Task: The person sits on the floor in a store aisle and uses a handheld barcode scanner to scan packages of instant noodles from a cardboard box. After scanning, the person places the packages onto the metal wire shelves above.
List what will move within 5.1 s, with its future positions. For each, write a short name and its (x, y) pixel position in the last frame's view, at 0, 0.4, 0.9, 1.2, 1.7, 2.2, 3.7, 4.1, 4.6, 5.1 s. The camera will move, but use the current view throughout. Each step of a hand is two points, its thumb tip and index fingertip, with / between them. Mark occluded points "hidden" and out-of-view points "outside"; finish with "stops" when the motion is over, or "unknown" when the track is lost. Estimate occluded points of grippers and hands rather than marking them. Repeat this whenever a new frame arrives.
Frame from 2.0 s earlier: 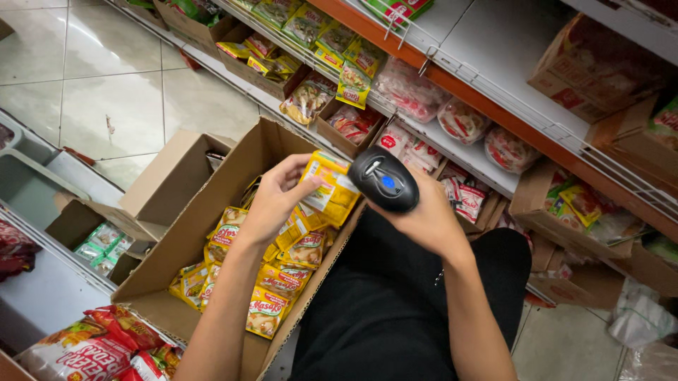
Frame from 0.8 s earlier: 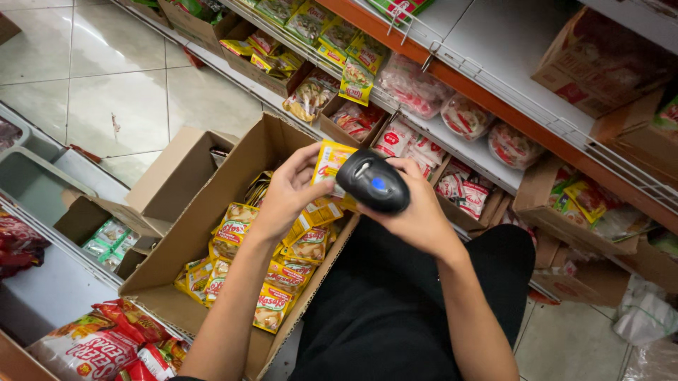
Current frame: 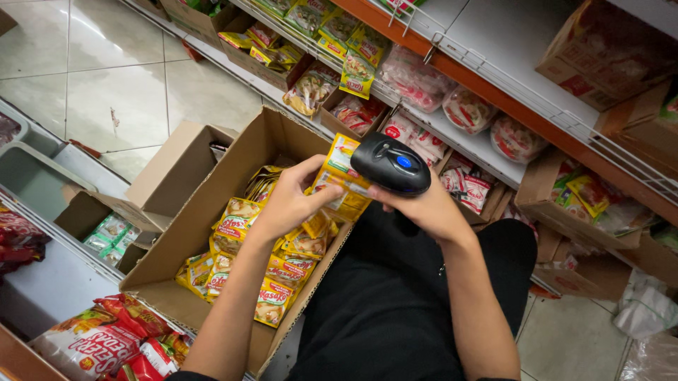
black handheld barcode scanner: (391, 166) (389, 181) (377, 196) (373, 195) (368, 192) (382, 178) (366, 193) (381, 174) (365, 198) (366, 201)
strip of yellow Masako sachets: (343, 180) (334, 183) (329, 184) (326, 179) (323, 174) (324, 183) (326, 169) (327, 175) (320, 184) (321, 181)
left hand: (341, 190)/(345, 169) (334, 178)/(331, 164) (335, 181)/(332, 164) (331, 174)/(329, 161) (330, 181)/(326, 151) (329, 188)/(323, 169) (318, 183)/(324, 148) (326, 188)/(328, 169) (328, 182)/(330, 169) (327, 182)/(330, 167)
right hand: (371, 195)/(373, 174) (383, 207)/(388, 177) (384, 226)/(379, 190) (380, 226)/(375, 190) (356, 224)/(356, 189) (366, 204)/(371, 180) (354, 223)/(352, 186) (362, 204)/(367, 191) (382, 229)/(376, 193) (379, 227)/(375, 194)

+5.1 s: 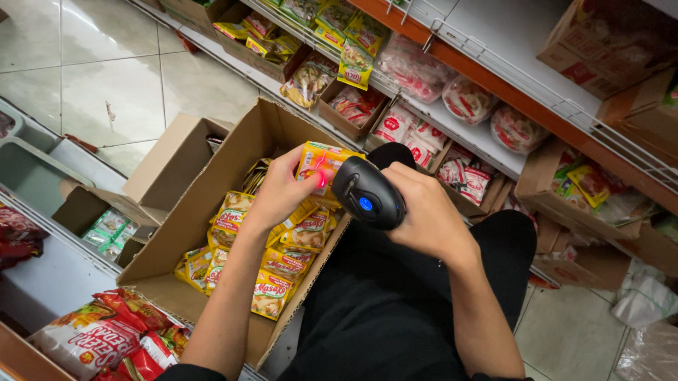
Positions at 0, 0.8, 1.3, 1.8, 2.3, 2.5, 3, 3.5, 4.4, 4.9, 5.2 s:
black handheld barcode scanner: (369, 194) (375, 197) (370, 199) (389, 171) (406, 161) (404, 150) (396, 175) (375, 192) (383, 173) (390, 175) (382, 193)
left hand: (330, 174)/(332, 159) (332, 176)/(332, 156) (335, 176)/(335, 156) (331, 180)/(337, 144) (329, 192)/(335, 165) (327, 186)/(332, 160) (321, 166)/(318, 146) (335, 171)/(332, 154) (331, 190)/(334, 144) (326, 172)/(323, 160) (331, 177)/(325, 161)
right hand: (383, 221)/(378, 186) (395, 225)/(385, 188) (381, 230)/(374, 186) (370, 204)/(372, 185) (381, 187)/(365, 155) (378, 179)/(370, 144) (383, 205)/(391, 171) (391, 220)/(383, 184) (364, 207)/(365, 182) (377, 203)/(382, 176) (398, 222)/(388, 187)

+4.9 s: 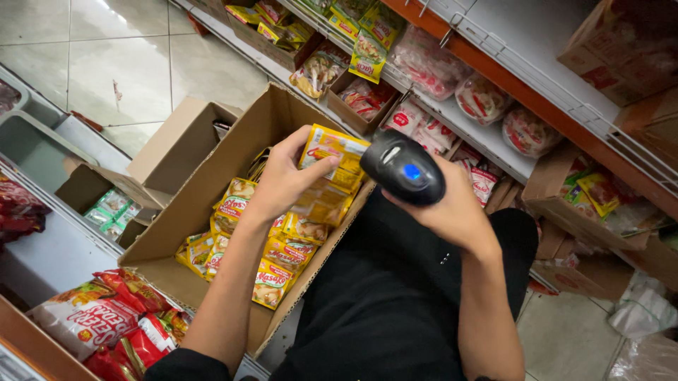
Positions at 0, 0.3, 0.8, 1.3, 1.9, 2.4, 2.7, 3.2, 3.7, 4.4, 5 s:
black handheld barcode scanner: (404, 168) (394, 186) (394, 184) (392, 184) (395, 182) (417, 158) (413, 163) (402, 194) (394, 187) (395, 186) (392, 177)
strip of yellow Masako sachets: (334, 164) (341, 165) (341, 164) (339, 164) (342, 163) (353, 150) (355, 172) (351, 168) (357, 154) (346, 162) (343, 162)
left hand: (337, 161)/(335, 147) (341, 166)/(336, 149) (342, 164)/(336, 148) (346, 169)/(342, 148) (346, 166)/(342, 146) (356, 167)/(357, 142) (363, 167)/(361, 160) (359, 170)/(350, 151) (345, 146)/(357, 132) (340, 168)/(346, 138) (348, 175)/(348, 136)
right hand: (388, 195)/(395, 169) (407, 216)/(401, 180) (405, 215)/(401, 175) (403, 215)/(401, 178) (402, 210)/(401, 169) (393, 189)/(392, 168) (389, 196)/(393, 174) (411, 225)/(405, 187) (380, 217)/(380, 176) (401, 217)/(396, 179) (383, 209)/(383, 163)

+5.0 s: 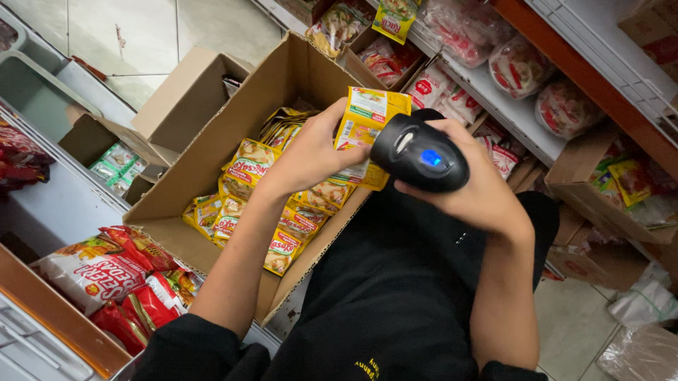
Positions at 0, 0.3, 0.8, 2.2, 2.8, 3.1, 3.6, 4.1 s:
black handheld barcode scanner: (420, 155) (460, 133) (597, 100) (540, 177) (540, 203) (590, 188) (604, 151) (610, 150)
strip of yellow Masako sachets: (366, 135) (383, 132) (437, 103) (576, 88) (632, 141) (609, 127) (560, 120) (553, 124)
left hand: (369, 150)/(371, 107) (365, 124)/(369, 100) (374, 152)/(374, 125) outside outside (645, 124)/(656, 97) (550, 131)/(555, 111) (541, 136)/(538, 123)
right hand: (407, 188)/(412, 139) (434, 163)/(420, 129) (590, 106)/(530, 73) (552, 153)/(547, 155) (566, 176)/(552, 172) (585, 176)/(580, 171) (580, 146)/(590, 140) (576, 146)/(590, 139)

